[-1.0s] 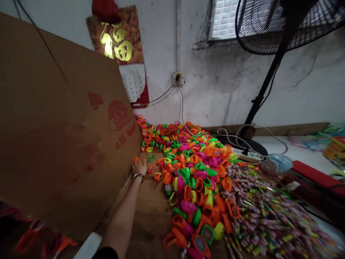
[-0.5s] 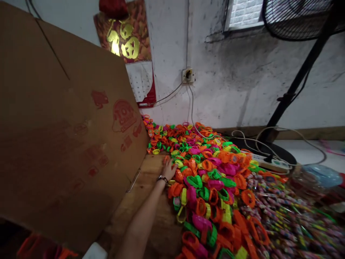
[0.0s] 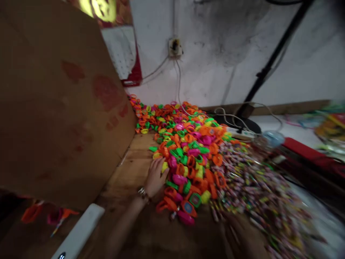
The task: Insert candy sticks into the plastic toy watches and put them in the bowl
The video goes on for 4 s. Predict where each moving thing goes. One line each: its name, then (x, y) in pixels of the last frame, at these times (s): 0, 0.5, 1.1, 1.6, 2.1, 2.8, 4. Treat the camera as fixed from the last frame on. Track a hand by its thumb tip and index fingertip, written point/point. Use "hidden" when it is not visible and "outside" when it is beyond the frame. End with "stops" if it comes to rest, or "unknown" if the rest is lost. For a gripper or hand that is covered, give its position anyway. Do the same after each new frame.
orange toy watch: (166, 205) (166, 205) (173, 206) (169, 210) (170, 209) (172, 226) (189, 245)
wrapped candy stick: hidden hidden hidden hidden hidden (193, 241) (200, 256)
wrapped candy stick: hidden hidden hidden hidden hidden (209, 244) outside
left hand: (169, 171)/(168, 161) (184, 218)/(186, 204) (175, 222)/(178, 214) (159, 236)/(164, 222) (164, 210)/(164, 205) (172, 238)/(164, 226) (182, 249)/(196, 232)
right hand: (229, 228)/(220, 215) (223, 224)/(215, 211) (207, 241)/(197, 232) (183, 235)/(171, 231) unknown

